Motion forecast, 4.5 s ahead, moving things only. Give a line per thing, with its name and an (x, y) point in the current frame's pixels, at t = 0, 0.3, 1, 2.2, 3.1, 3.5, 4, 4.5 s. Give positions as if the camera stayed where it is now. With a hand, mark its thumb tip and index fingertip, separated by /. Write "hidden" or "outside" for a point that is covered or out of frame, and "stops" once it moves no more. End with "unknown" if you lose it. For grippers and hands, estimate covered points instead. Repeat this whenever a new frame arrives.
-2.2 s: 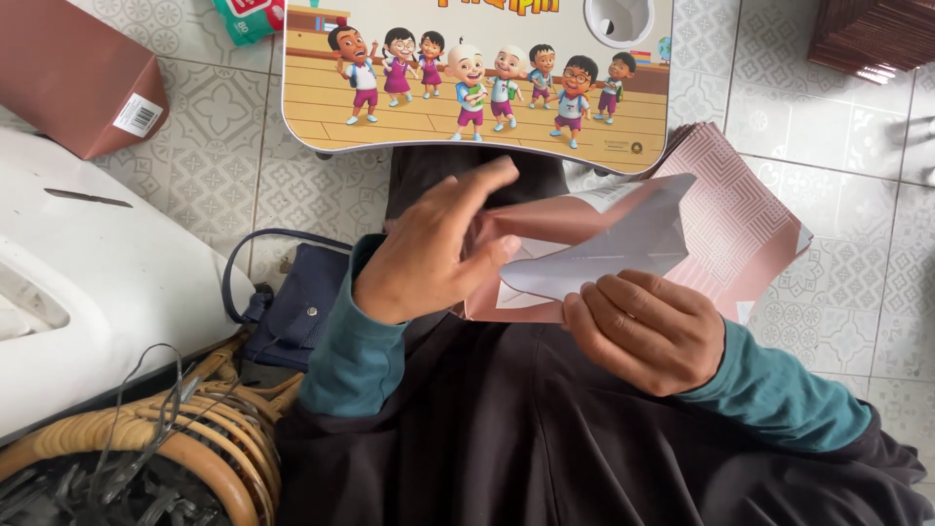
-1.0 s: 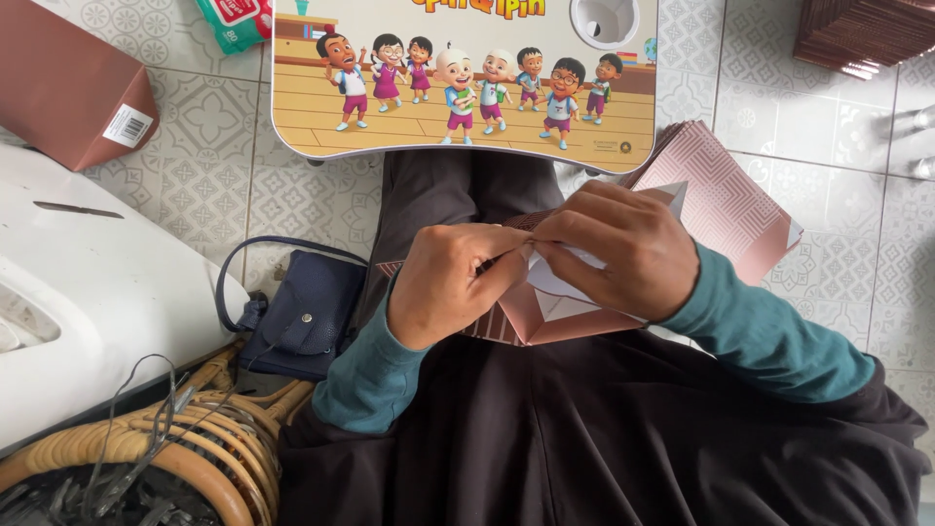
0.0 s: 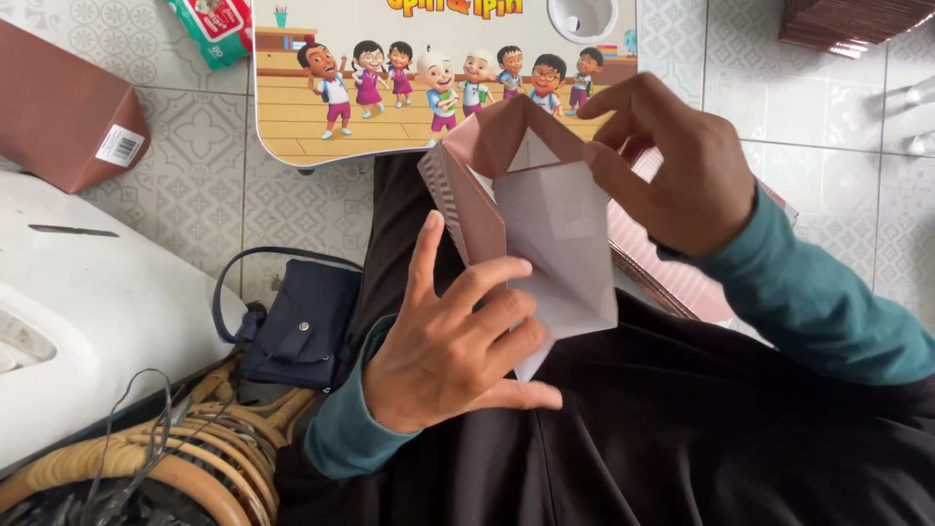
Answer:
rose-gold patterned paper bag: (526, 226) (459, 207) (519, 197) (535, 182) (529, 173) (562, 210) (530, 197) (515, 211)
left hand: (575, 404)/(521, 336) (503, 300)/(493, 324) (508, 272)/(491, 274) (528, 279)/(505, 270) (518, 251)/(541, 240) (536, 257)/(538, 280) (558, 266)/(532, 269) (519, 281)/(510, 293)
right hand: (598, 150)/(590, 115) (525, 376)/(541, 291) (561, 309)/(509, 280) (543, 302)/(533, 245) (579, 277)/(577, 274) (552, 316)/(562, 280) (555, 268)/(563, 255) (585, 291)/(576, 286)

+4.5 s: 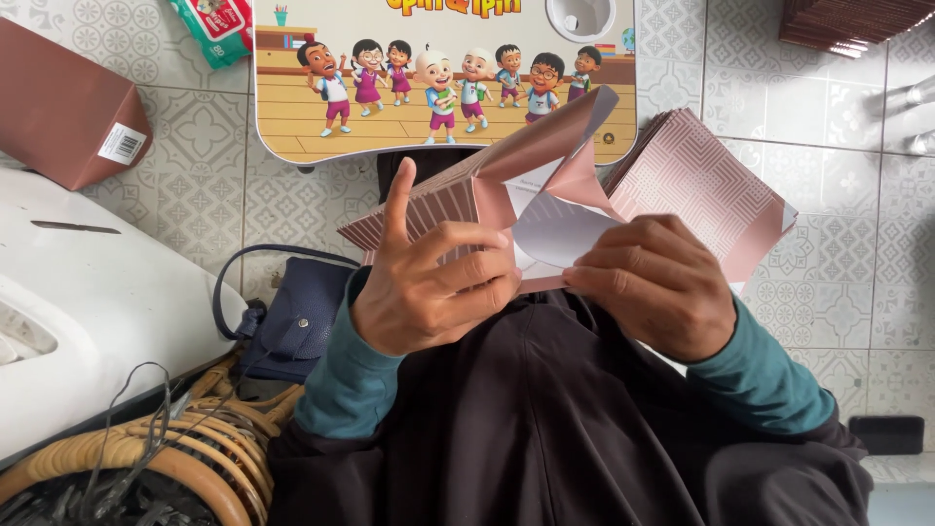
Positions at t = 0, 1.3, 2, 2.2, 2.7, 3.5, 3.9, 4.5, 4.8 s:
rose-gold patterned paper bag: (511, 205) (510, 296) (516, 288) (526, 286) (583, 261) (470, 29) (461, 32) (458, 28) (463, 51)
left hand: (515, 273)/(507, 285) (507, 236)/(515, 224) (450, 228)/(469, 215) (446, 226)/(468, 208) (453, 265)/(457, 228) (396, 82)/(410, 44) (384, 81)/(398, 72) (391, 86)/(408, 72) (412, 106)/(418, 107)
right hand: (581, 282)/(571, 279) (519, 229)/(523, 220) (619, 167)/(623, 175) (641, 265)/(618, 156) (712, 243)/(701, 240) (541, 73)/(529, 60) (547, 70)/(517, 52) (527, 68)/(506, 64) (529, 96)/(514, 90)

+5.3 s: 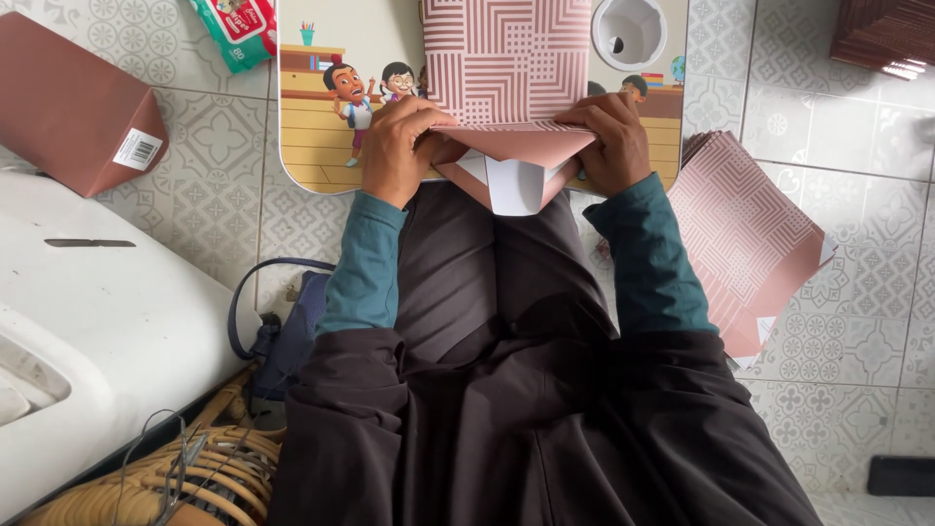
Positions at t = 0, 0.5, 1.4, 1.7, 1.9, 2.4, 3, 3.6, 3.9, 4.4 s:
left hand: (432, 137)/(452, 123) (442, 109)/(436, 87) (481, 147)/(461, 105) (482, 154)/(463, 114) (482, 148)/(464, 118) (491, 156)/(479, 118) (498, 158)/(483, 118) (438, 97)/(446, 67) (448, 89)/(455, 52) (462, 127)/(477, 112)
right hand: (586, 127)/(559, 117) (585, 113)/(583, 79) (558, 131)/(574, 93) (582, 135)/(574, 117) (564, 140)/(572, 127) (557, 147)/(550, 124) (506, 152)/(500, 119) (582, 92)/(575, 82) (562, 83)/(553, 44) (558, 117)/(552, 104)

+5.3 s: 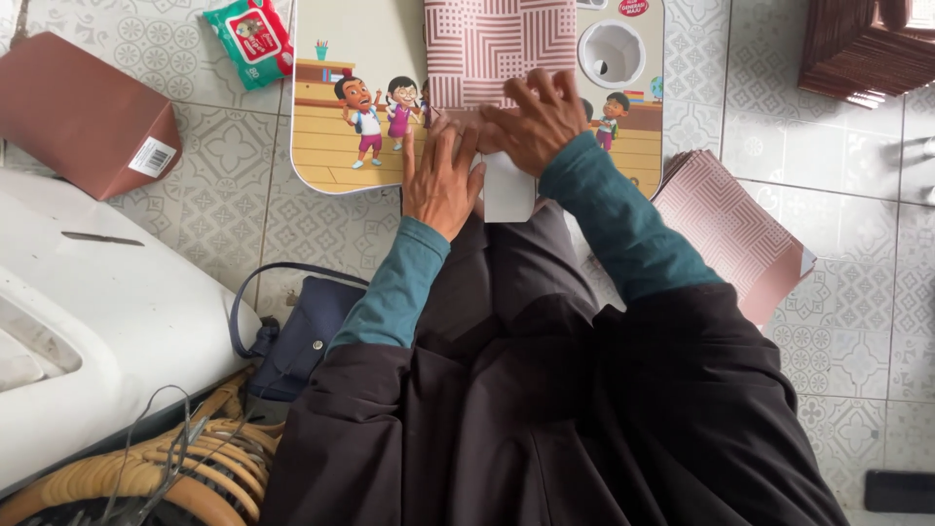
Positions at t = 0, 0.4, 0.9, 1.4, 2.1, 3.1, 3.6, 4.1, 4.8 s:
left hand: (480, 162)/(473, 126) (479, 159)/(473, 123) (486, 161)/(480, 127) (465, 198)/(499, 152) (478, 197)/(474, 182) (481, 146)/(491, 130) (477, 145)/(490, 134) (486, 133)/(501, 130) (485, 132)/(531, 133)
right hand: (487, 124)/(489, 109) (570, 125)/(564, 109) (546, 160)/(540, 148) (531, 209)/(545, 156) (533, 193)/(549, 176) (543, 148)/(544, 144) (543, 141)/(539, 140) (530, 165)/(529, 129) (545, 162)/(546, 148)

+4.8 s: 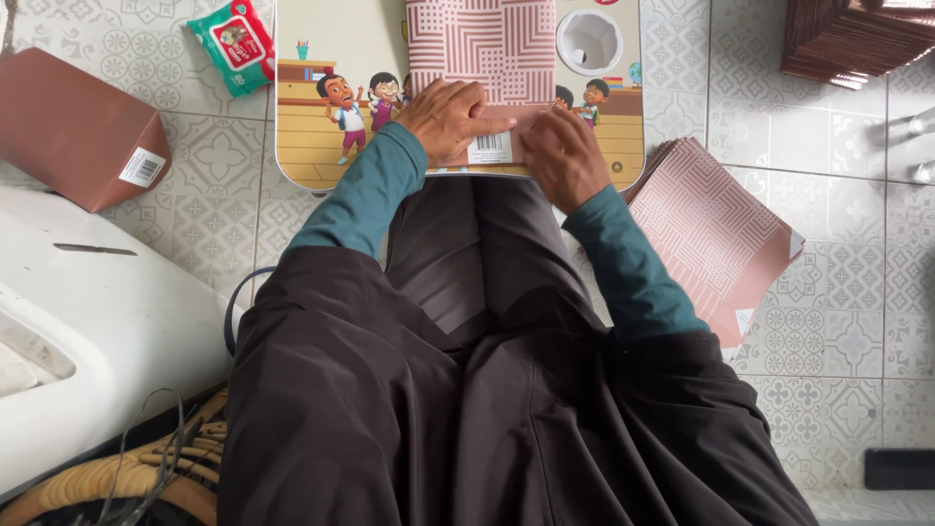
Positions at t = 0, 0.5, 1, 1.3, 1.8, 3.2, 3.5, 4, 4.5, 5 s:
left hand: (468, 123)/(512, 122) (493, 134)/(483, 118) (464, 111)/(514, 123) (465, 111)/(513, 122) (465, 117)/(515, 114) (471, 113)/(501, 111) (456, 104)/(469, 111) (437, 133)/(455, 115) (465, 140)/(464, 106) (555, 153)/(504, 84)
right hand: (526, 149)/(527, 135) (434, 185)/(425, 168) (506, 183)/(499, 162) (555, 176)/(552, 160) (553, 160)/(550, 155) (542, 142)/(556, 139) (525, 142)/(531, 123) (526, 137)/(525, 115) (528, 137)/(530, 115) (570, 105)/(595, 44)

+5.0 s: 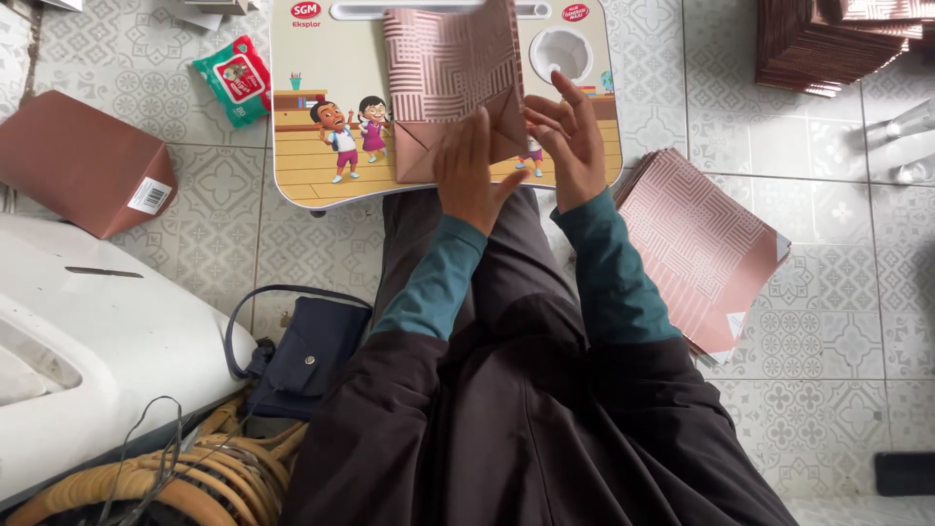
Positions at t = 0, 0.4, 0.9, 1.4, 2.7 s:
rose-gold patterned paper bag: (456, 91) (501, 75) (483, 87) (486, 97) (670, 57)
left hand: (535, 173)/(483, 112) (445, 145)/(433, 124) (395, 136)/(389, 124) (410, 152)/(407, 142) (648, 95)/(615, 75)
right hand: (541, 130)/(559, 74) (496, 136)/(498, 112) (541, 135)/(549, 137) (551, 130)/(552, 127) (701, 89)/(702, 78)

